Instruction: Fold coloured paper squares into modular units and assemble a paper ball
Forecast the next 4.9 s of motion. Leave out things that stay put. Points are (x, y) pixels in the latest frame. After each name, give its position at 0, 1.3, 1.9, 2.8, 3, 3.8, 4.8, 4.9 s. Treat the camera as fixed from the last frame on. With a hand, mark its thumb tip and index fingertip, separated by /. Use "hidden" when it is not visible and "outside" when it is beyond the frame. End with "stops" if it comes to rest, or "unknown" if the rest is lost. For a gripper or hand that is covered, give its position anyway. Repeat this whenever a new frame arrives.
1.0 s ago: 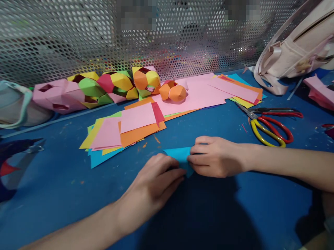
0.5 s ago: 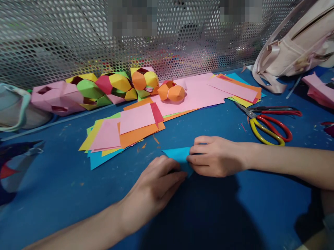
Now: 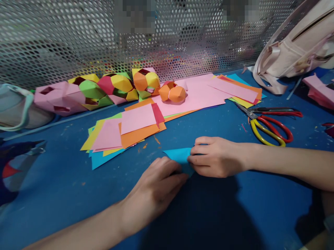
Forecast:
blue paper square: (182, 158) (184, 158) (183, 160) (188, 163) (188, 161) (186, 158) (188, 151) (187, 149)
left hand: (184, 180)/(189, 182) (202, 201)/(193, 187) (202, 201)/(193, 188) (195, 190)/(186, 185) (197, 187)/(186, 174) (180, 163)/(171, 148) (174, 148)/(170, 143) (173, 147)/(169, 146)
right hand: (196, 168)/(201, 169) (184, 154)/(173, 156) (182, 152)/(168, 152) (203, 158)/(192, 154) (198, 160)/(189, 156) (197, 155)/(198, 147) (200, 146)/(187, 119) (199, 146)/(188, 118)

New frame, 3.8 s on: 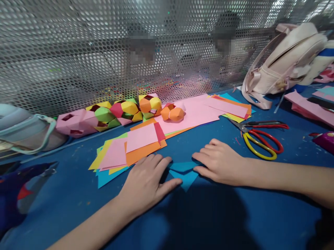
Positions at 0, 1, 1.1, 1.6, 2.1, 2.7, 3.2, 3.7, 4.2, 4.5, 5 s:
blue paper square: (185, 174) (186, 166) (185, 164) (186, 168) (185, 175) (185, 167) (181, 168) (178, 166) (181, 170) (184, 178) (188, 188)
left hand: (180, 178)/(171, 164) (174, 163)/(170, 160) (172, 163)/(170, 162) (172, 167)/(177, 159) (172, 170)/(181, 162) (176, 168)/(175, 169) (177, 165)/(177, 159) (178, 163)/(177, 158) (172, 162)/(172, 156) (176, 166)/(181, 161) (185, 173)/(182, 182)
right hand: (195, 169)/(197, 162) (197, 161)/(185, 136) (197, 160)/(185, 135) (195, 162)/(180, 146) (192, 167)/(178, 156) (193, 159)/(183, 146) (191, 157)/(186, 142) (189, 160)/(185, 144) (191, 157)/(186, 144) (189, 159)/(192, 155) (184, 167)/(186, 170)

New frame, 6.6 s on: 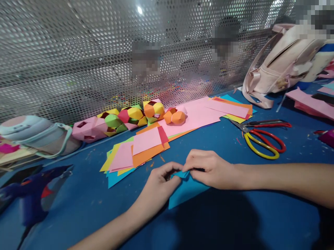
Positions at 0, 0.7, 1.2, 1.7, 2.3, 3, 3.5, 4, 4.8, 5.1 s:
blue paper square: (186, 187) (185, 185) (187, 185) (188, 184) (186, 187) (182, 180) (184, 179) (185, 184) (185, 190) (185, 194)
left hand: (181, 176)/(189, 174) (185, 173)/(189, 170) (186, 174)/(189, 171) (185, 173)/(190, 170) (186, 168)/(192, 169) (183, 166)/(186, 167) (183, 167)/(187, 169) (184, 173)/(189, 171) (185, 177)/(185, 178) (186, 181)/(187, 186)
right hand: (191, 169)/(182, 176) (193, 174)/(190, 179) (189, 172)/(184, 174) (189, 168)/(184, 168) (186, 170)/(181, 166) (190, 165)/(188, 167) (189, 162)/(187, 167) (189, 167)/(189, 174) (188, 170)/(189, 177) (188, 176)/(189, 182)

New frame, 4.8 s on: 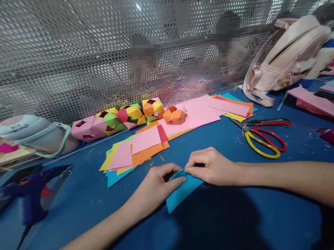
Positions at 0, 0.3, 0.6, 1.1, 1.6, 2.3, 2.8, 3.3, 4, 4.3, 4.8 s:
blue paper square: (184, 189) (184, 194) (179, 174) (186, 173) (186, 177) (189, 177) (187, 175) (188, 175) (192, 187) (192, 187) (190, 180)
left hand: (184, 176)/(185, 177) (185, 180)/(186, 185) (178, 165)/(175, 171) (184, 167)/(178, 170) (184, 165)/(187, 168) (185, 167)/(187, 165) (184, 165)/(185, 172) (183, 166)/(185, 169) (188, 170)/(186, 183) (189, 170)/(187, 183) (183, 166)/(181, 179)
right hand: (187, 169)/(188, 176) (187, 175)/(188, 182) (184, 167)/(181, 157) (190, 163)/(191, 164) (193, 168)/(188, 171) (191, 167)/(187, 165) (187, 163)/(190, 170) (188, 162)/(189, 169) (184, 168)/(185, 171) (184, 168)/(183, 172) (187, 163)/(181, 164)

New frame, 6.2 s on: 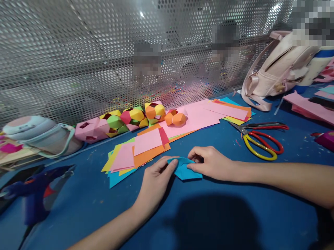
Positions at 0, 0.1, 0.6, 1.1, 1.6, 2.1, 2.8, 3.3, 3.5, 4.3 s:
left hand: (178, 160)/(182, 161) (179, 161)/(182, 162) (183, 164)/(186, 163) (181, 162)/(184, 166) (178, 163)/(179, 167) (183, 167)/(182, 169) (181, 162)/(181, 167) (184, 167)/(183, 165) (184, 165)/(187, 166) (182, 162)/(184, 166)
right hand: (189, 166)/(188, 163) (190, 162)/(191, 164) (188, 160)/(192, 166) (189, 158)/(189, 164) (189, 153)/(192, 160) (189, 161)/(187, 157) (192, 169)/(187, 170) (190, 163)/(188, 163) (188, 163)/(184, 162) (186, 175)/(183, 161)

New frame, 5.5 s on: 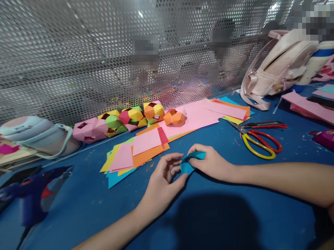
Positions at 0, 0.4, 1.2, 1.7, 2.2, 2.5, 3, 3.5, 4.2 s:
blue paper square: (189, 162) (183, 164) (184, 169) (183, 172) (185, 179) (187, 175) (186, 176) (183, 180) (187, 178)
left hand: (186, 171)/(181, 158) (176, 165)/(178, 159) (182, 163)/(181, 167) (183, 163)/(184, 165) (182, 164)/(185, 168) (182, 164)/(186, 168) (181, 164)/(185, 169) (180, 164)/(181, 172) (183, 168)/(181, 176)
right hand: (190, 160)/(188, 160) (186, 163)/(184, 159) (189, 165)/(195, 163) (190, 171)/(192, 168) (188, 169)/(189, 169) (189, 155)/(188, 165) (184, 166)/(186, 166) (182, 174)/(182, 166) (187, 164)/(180, 164)

